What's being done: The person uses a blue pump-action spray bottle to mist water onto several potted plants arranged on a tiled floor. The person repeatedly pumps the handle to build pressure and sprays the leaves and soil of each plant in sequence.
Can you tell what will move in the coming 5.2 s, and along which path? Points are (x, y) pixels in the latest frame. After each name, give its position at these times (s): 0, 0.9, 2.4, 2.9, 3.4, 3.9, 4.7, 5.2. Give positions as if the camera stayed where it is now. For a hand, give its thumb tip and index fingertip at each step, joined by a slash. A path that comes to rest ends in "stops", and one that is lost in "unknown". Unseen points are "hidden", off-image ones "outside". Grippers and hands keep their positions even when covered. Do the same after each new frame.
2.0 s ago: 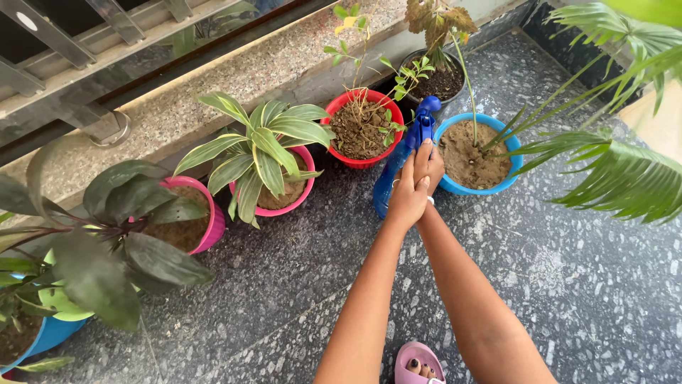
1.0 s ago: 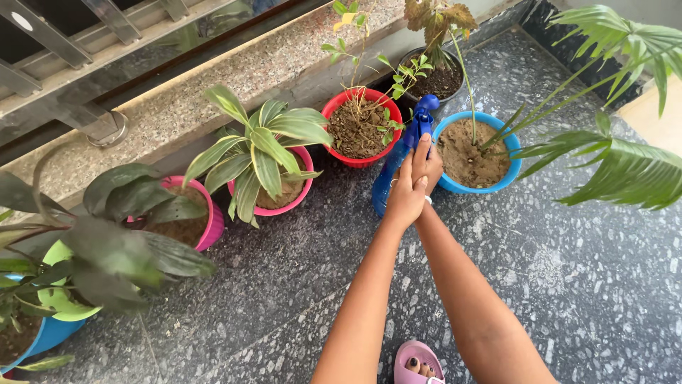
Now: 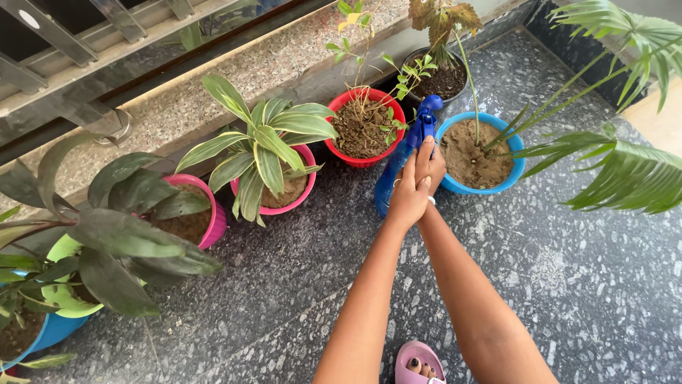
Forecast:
blue pump spray bottle: (404, 154) (401, 158) (366, 180) stops
left hand: (430, 179)/(414, 150) (434, 181)/(406, 156) (390, 190)/(352, 179) stops
right hand: (429, 139)/(420, 157) (423, 140)/(412, 161) (371, 180)/(367, 199) (373, 180)/(369, 197) stops

